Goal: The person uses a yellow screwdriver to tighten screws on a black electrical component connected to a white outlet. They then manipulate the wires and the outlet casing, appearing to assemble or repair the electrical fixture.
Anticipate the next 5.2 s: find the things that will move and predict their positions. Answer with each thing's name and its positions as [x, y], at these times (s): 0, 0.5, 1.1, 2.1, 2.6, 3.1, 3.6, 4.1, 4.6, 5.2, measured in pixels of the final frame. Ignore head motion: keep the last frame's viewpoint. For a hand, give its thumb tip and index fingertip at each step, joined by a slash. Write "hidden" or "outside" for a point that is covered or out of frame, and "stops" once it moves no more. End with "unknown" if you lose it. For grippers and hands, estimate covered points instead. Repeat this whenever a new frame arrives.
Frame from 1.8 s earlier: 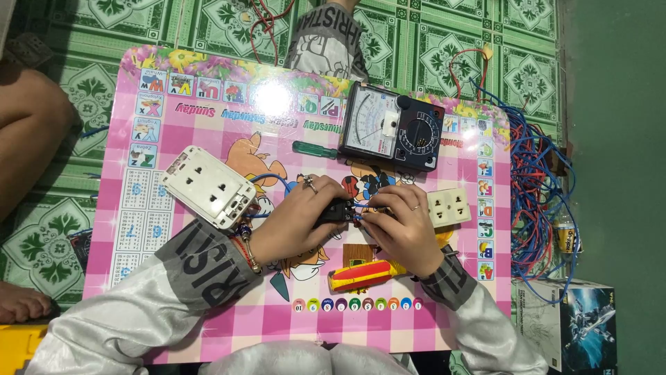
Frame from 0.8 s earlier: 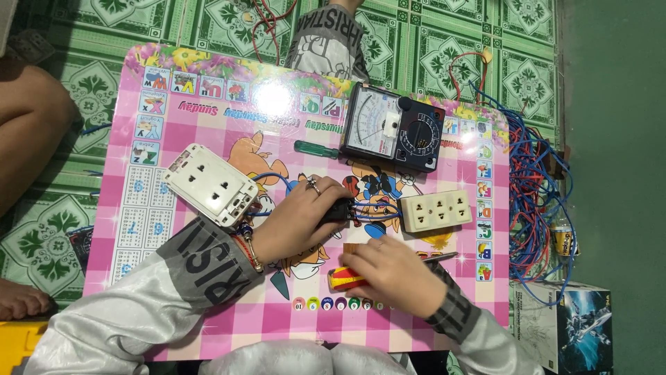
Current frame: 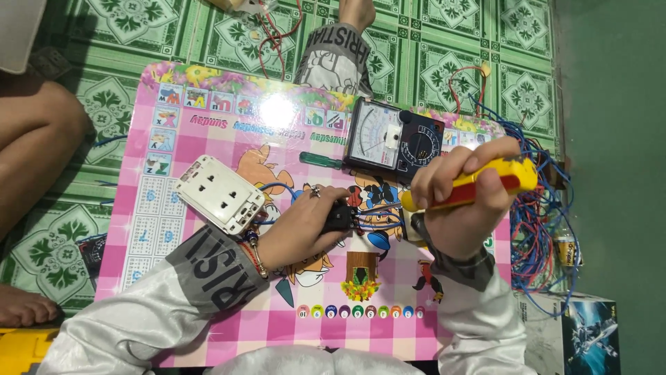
yellow and red screwdriver: [463, 189] [438, 194] [433, 202] [408, 191] [401, 199] [404, 202] [403, 205] [405, 206] [401, 212] [401, 211]
left hand: [347, 233]/[348, 195] [339, 233]/[350, 198] [363, 217]/[370, 211] [359, 218]/[362, 211] stops
right hand: [486, 169]/[473, 169] [430, 192]/[428, 181] [411, 215]/[415, 195] [416, 204]/[450, 167] [411, 226]/[435, 188] [403, 231]/[424, 190] [424, 235]/[436, 194] [439, 228]/[422, 192] [428, 230]/[423, 204] [403, 231]/[430, 206]

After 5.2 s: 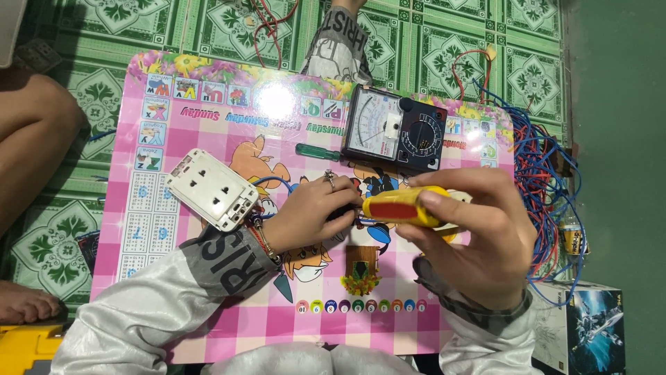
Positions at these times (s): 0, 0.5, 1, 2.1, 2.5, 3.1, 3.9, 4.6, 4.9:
right hand: [401, 228]/[430, 202] [396, 206]/[449, 186] [409, 215]/[421, 188] [441, 230]/[413, 184] [408, 234]/[430, 168] [408, 211]/[435, 186] [410, 222]/[404, 181] [401, 223]/[407, 211] [400, 225]/[408, 214]

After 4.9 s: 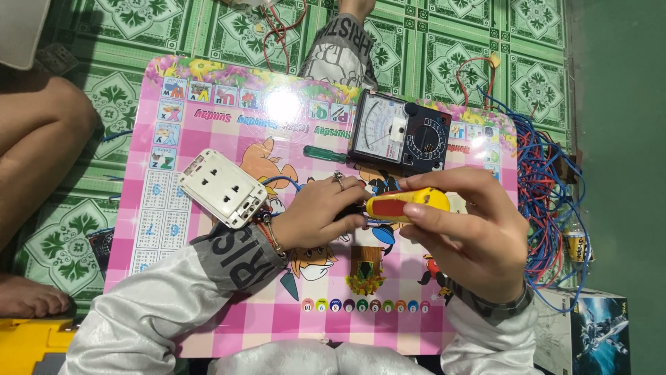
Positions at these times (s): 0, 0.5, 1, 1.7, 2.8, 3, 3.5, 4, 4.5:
yellow and red screwdriver: [402, 205] [412, 203] [423, 212] [430, 208] [427, 208] [428, 207] [485, 224] [435, 209] [433, 207]
left hand: [366, 219]/[369, 197] [358, 228]/[367, 200] [361, 229]/[366, 206] [358, 229]/[368, 199] [359, 229]/[369, 197] [358, 230]/[368, 200] [363, 233]/[372, 198] [354, 231]/[373, 199] [355, 230]/[372, 200]
right hand: [405, 222]/[414, 211] [407, 198]/[440, 193] [418, 220]/[455, 206] [457, 207]/[444, 189] [452, 217]/[428, 199] [460, 208]/[431, 201] [558, 241]/[509, 232] [465, 212]/[438, 209] [475, 215]/[434, 203]

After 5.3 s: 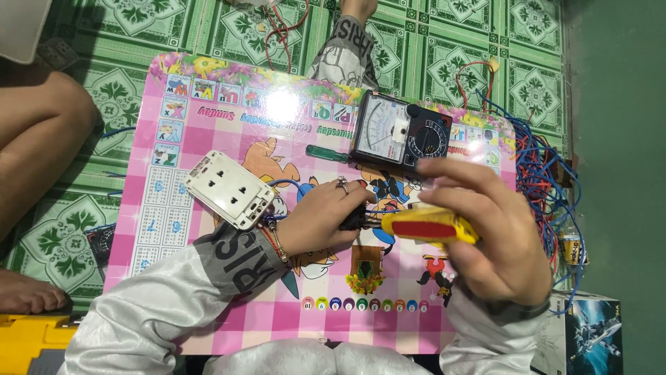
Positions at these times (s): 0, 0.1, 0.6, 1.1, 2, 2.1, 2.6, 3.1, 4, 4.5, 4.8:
yellow and red screwdriver: [421, 225] [426, 232] [421, 222] [421, 221] [420, 210] [416, 211] [415, 206] [411, 198] [413, 213] stops
right hand: [458, 240]/[428, 196] [468, 254]/[429, 220] [439, 240]/[436, 191] [429, 233]/[437, 200] [433, 219]/[452, 187] [423, 233]/[441, 191] [412, 219]/[450, 183] [427, 224]/[435, 171] [449, 228]/[433, 189] [420, 247]/[448, 205] [427, 250]/[447, 197]

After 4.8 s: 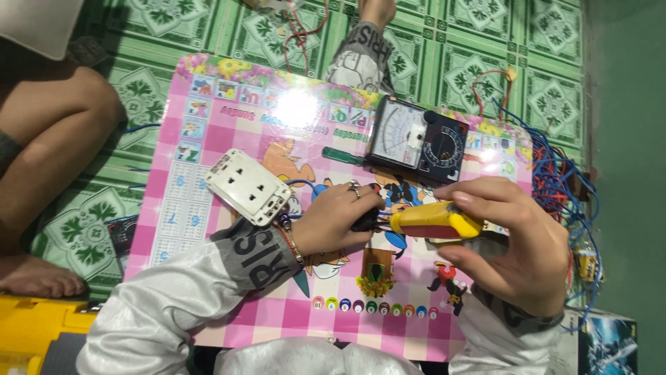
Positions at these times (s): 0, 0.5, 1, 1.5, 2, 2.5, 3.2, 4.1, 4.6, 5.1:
yellow and red screwdriver: [429, 221] [422, 213] [429, 214] [424, 213] [427, 220] [427, 218] [431, 233] [434, 231] [435, 223] [448, 242]
left hand: [375, 231]/[382, 206] [384, 229]/[385, 216] [382, 228]/[391, 215] [382, 224]/[388, 220] [383, 227]/[387, 222] [380, 228]/[391, 215] [382, 232]/[395, 222] [382, 230]/[395, 220] [382, 232]/[391, 217] [373, 238]/[396, 213]
right hand: [439, 254]/[461, 202] [486, 252]/[460, 183] [416, 229]/[425, 189] [387, 215]/[374, 196] [392, 227]/[378, 212] [463, 236]/[500, 173] [448, 256]/[467, 229] [442, 263]/[457, 225] [438, 227]/[475, 213] [437, 275]/[474, 241]

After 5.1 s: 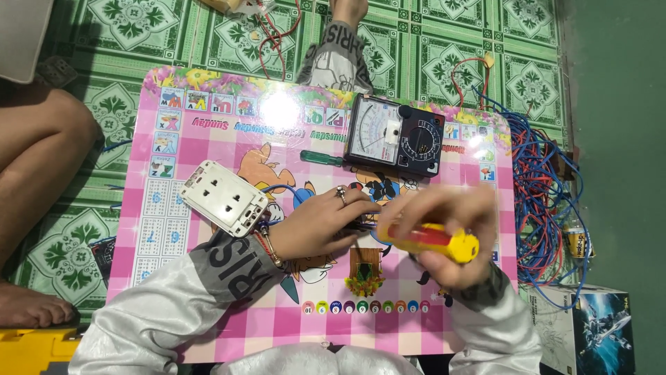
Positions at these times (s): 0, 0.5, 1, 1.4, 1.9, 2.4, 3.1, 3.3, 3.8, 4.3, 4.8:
yellow and red screwdriver: [421, 237] [429, 236] [413, 228] [420, 232] [406, 239] [407, 229] [395, 216] [371, 219] [367, 220] [371, 219] [464, 221]
left hand: [357, 237]/[377, 210] [360, 230]/[376, 208] [341, 233]/[366, 203] [349, 234]/[355, 207] [350, 233]/[355, 207] [352, 232]/[357, 206] [342, 230]/[355, 201] [341, 230]/[353, 200] [340, 230]/[349, 201] [338, 231]/[351, 202] [336, 231]/[354, 204]
right hand: [413, 271]/[445, 235] [436, 239]/[435, 225] [461, 259]/[415, 204] [442, 251]/[432, 218] [401, 266]/[412, 220] [403, 247]/[397, 206] [392, 229]/[384, 201] [382, 232]/[365, 205] [379, 237]/[356, 199] [381, 234]/[358, 196] [426, 234]/[437, 212]

